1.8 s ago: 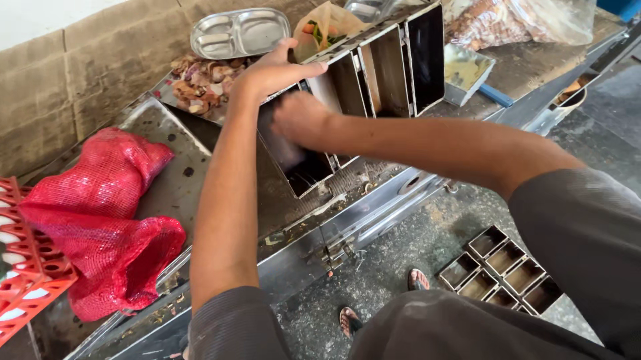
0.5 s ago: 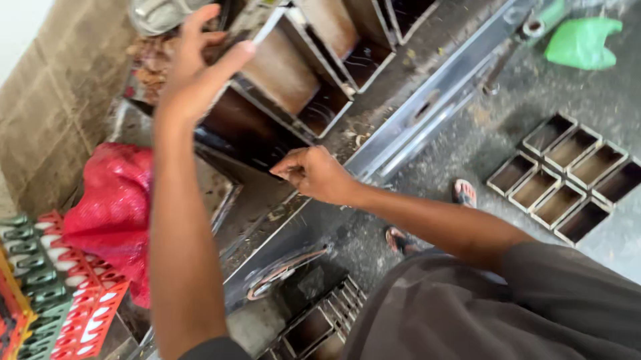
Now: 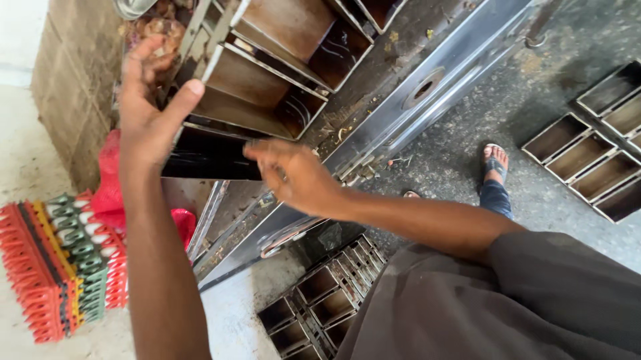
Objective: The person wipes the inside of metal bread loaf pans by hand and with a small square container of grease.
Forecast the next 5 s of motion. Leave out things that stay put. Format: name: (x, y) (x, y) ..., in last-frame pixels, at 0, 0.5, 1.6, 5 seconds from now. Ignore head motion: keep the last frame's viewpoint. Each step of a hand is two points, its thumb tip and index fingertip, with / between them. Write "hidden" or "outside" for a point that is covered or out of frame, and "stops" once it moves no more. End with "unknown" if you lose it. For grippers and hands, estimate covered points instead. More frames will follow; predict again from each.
four-compartment metal loaf pan: (280, 65) (279, 67) (283, 20) (257, 65)
left hand: (199, 89)/(162, 45) (221, 109)/(172, 63) (196, 60)/(169, 22) (207, 71)/(172, 62)
right hand: (267, 167)/(245, 151) (250, 121)/(232, 114) (291, 50)/(262, 29) (283, 31)/outside

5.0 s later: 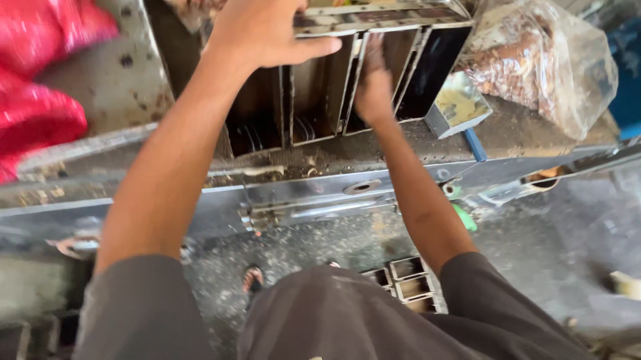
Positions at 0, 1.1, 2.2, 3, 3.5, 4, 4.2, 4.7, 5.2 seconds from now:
four-compartment metal loaf pan: (340, 78) (365, 76) (342, 76) (349, 69) (348, 77) (345, 78) (343, 80) (328, 97) (379, 250)
left hand: (332, 48)/(299, 16) (334, 55)/(314, 13) (336, 38)/(303, 4) (328, 33)/(294, 6) (316, 46)/(296, 4) (312, 39)/outside (312, 42)/(291, 2) (314, 53)/(315, 1) (366, 222)/(402, 177)
right hand: (360, 78)/(369, 45) (372, 86)/(377, 51) (293, 94)/(295, 56) (295, 96)/(293, 89) (239, 136)/(232, 105) (239, 95)/(257, 85) (231, 70)/(241, 54) (291, 150)/(304, 138) (353, 243)/(372, 246)

